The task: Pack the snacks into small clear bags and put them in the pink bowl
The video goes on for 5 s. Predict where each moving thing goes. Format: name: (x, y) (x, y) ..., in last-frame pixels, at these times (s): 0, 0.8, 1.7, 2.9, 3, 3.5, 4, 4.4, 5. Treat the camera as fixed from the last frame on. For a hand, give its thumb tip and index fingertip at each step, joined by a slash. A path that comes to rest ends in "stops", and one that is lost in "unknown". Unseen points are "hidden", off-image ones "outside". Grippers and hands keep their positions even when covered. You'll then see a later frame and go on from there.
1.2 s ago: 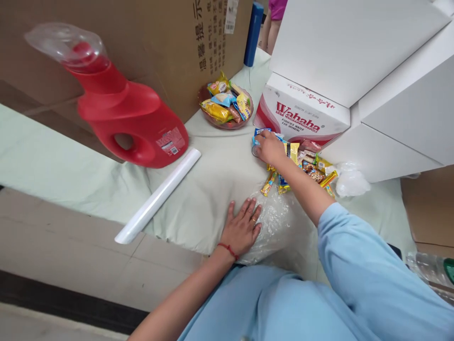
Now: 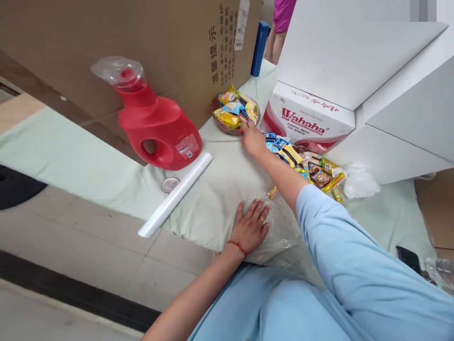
pink plastic bowl: (236, 115) (292, 156) (407, 220) (390, 221) stops
bunch of blue, yellow and pink snack packets: (236, 108) (287, 151) (269, 148) stops
brown snack packet: hidden hidden hidden (300, 205) (282, 230) (286, 234) (287, 234) stops
clear plastic wrap: (282, 234) (282, 234) (282, 234) (282, 234) (282, 234) (282, 234) (277, 235) (276, 219) (277, 225)
right hand: (243, 135)/(241, 125) (310, 163)/(312, 172) (398, 242)/(397, 240) (297, 216)/(300, 213) (289, 236)/(291, 228) (292, 255)/(295, 248) (310, 271)/(305, 271) (309, 229)/(310, 232) (289, 218)/(282, 214)

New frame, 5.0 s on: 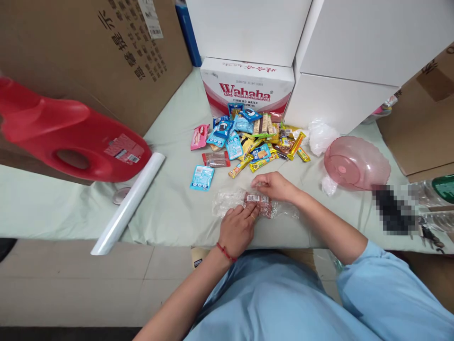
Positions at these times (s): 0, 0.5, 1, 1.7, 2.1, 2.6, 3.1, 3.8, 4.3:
brown snack packet: (257, 203) (253, 205) (261, 209) (248, 203) (244, 200) (315, 170) (327, 170) (341, 169) (341, 169)
clear plastic wrap: (252, 203) (251, 206) (267, 203) (248, 203) (244, 200) (314, 170) (326, 170) (341, 169) (341, 169)
clear plastic wrap: (329, 185) (329, 185) (329, 185) (329, 185) (329, 185) (329, 185) (329, 185) (280, 198) (253, 210)
left hand: (253, 217)/(261, 207) (210, 204)/(211, 200) (262, 211)/(265, 203) (260, 222)/(266, 209) (230, 237)/(237, 227) (230, 220)/(233, 213) (229, 220)/(233, 213) (248, 219)/(249, 223) (249, 213)/(251, 222)
right hand: (257, 191)/(251, 190) (257, 217)/(245, 214) (263, 229)/(253, 226) (250, 197)/(248, 201) (234, 215)/(238, 203) (330, 167)/(324, 161) unknown

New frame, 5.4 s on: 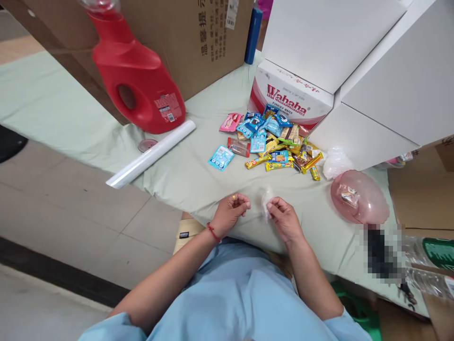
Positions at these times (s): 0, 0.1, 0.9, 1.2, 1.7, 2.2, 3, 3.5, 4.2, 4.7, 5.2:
clear plastic wrap: (267, 202) (271, 203) (262, 208) (266, 211) (270, 211) (267, 199) (252, 205) (271, 211) (270, 199) (265, 189) (267, 193)
left hand: (253, 203)/(248, 206) (257, 205)/(252, 206) (261, 202)/(255, 206) (251, 200)/(246, 201) (264, 198)/(266, 196) (232, 174)/(232, 179) (243, 182)/(239, 190) (226, 187)/(231, 206) (252, 188)/(244, 195) (251, 183)/(248, 168) (251, 186)/(254, 184)
right hand: (267, 205)/(267, 206) (270, 204)/(271, 205) (269, 206)/(270, 208) (287, 207)/(287, 207) (282, 208)/(282, 208) (303, 207)/(304, 207) (270, 197)/(268, 199) (289, 186)/(291, 192) (301, 190)/(303, 196) (288, 195)/(284, 187) (289, 195)/(286, 194)

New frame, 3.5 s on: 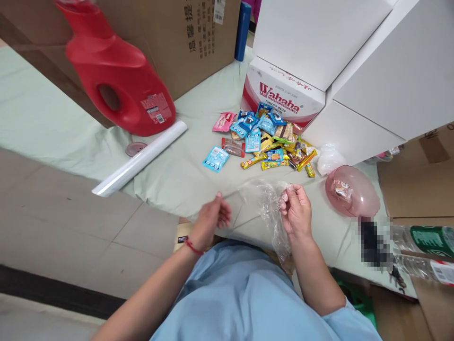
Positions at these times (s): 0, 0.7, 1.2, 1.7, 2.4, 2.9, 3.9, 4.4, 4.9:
clear plastic wrap: (270, 210) (267, 199) (262, 189) (264, 192) (257, 193) (261, 187) (260, 199) (260, 200) (252, 198)
left hand: (223, 189)/(229, 207) (250, 189)/(242, 196) (248, 183)/(244, 168) (248, 186)/(251, 184) (251, 191)/(255, 187) (244, 183)/(247, 180) (219, 205)/(222, 212) (228, 204)/(215, 210) (221, 201)/(222, 200)
right hand: (287, 185)/(289, 191) (298, 188)/(299, 193) (286, 193)/(281, 185) (286, 193)/(283, 192) (260, 192)/(257, 192) (282, 189)/(277, 186) (306, 220)/(297, 220) (239, 254)/(228, 247) (245, 226)/(238, 210)

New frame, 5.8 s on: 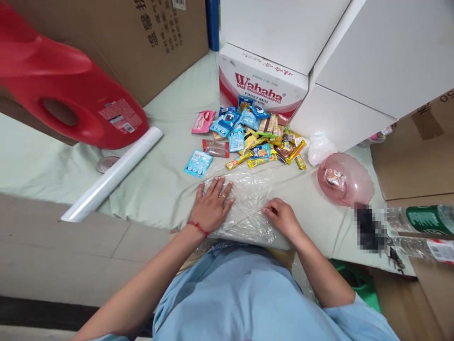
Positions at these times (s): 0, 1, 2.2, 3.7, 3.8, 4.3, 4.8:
clear plastic wrap: (250, 208) (244, 210) (244, 210) (243, 193) (243, 194) (244, 196) (234, 198)
yellow snack packet: hidden (280, 138) (256, 197) (243, 200) (243, 200) (246, 200) (239, 199)
left hand: (232, 200)/(233, 184) (235, 197)/(240, 184) (222, 199)/(229, 186) (204, 188)/(206, 177) (201, 192)/(205, 178) (238, 203)/(242, 196) (198, 189)/(202, 184)
right hand: (265, 206)/(267, 211) (280, 142)/(282, 136) (262, 204)/(254, 190) (268, 177)/(267, 170) (260, 172)/(260, 162) (248, 183)/(244, 183) (246, 212)/(231, 208)

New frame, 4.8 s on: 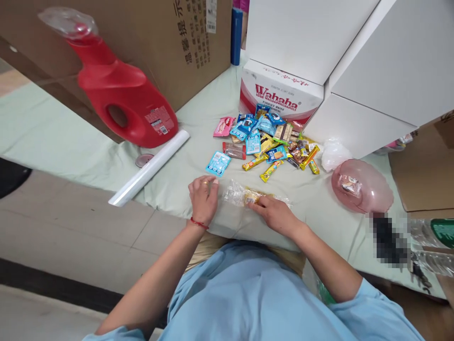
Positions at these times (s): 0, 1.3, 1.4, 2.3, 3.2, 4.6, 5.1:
clear plastic wrap: (250, 196) (263, 196) (257, 195) (259, 193) (361, 202) (362, 196) (362, 196)
yellow snack packet: (254, 197) (259, 194) (254, 195) (259, 193) (361, 202) (362, 196) (362, 196)
clear plastic wrap: hidden hidden hidden hidden hidden (310, 168) (260, 204)
left hand: (218, 185)/(221, 182) (259, 214)/(267, 198) (259, 214)/(267, 200) (241, 203)/(234, 184) (242, 190)/(242, 187) (246, 202)/(249, 195) (245, 191)/(240, 194)
right hand: (260, 210)/(247, 205) (280, 194)/(285, 198) (264, 189)/(267, 191) (259, 196)/(256, 190) (362, 189)/(366, 188) (302, 174)/(302, 171) (281, 203)/(279, 199)

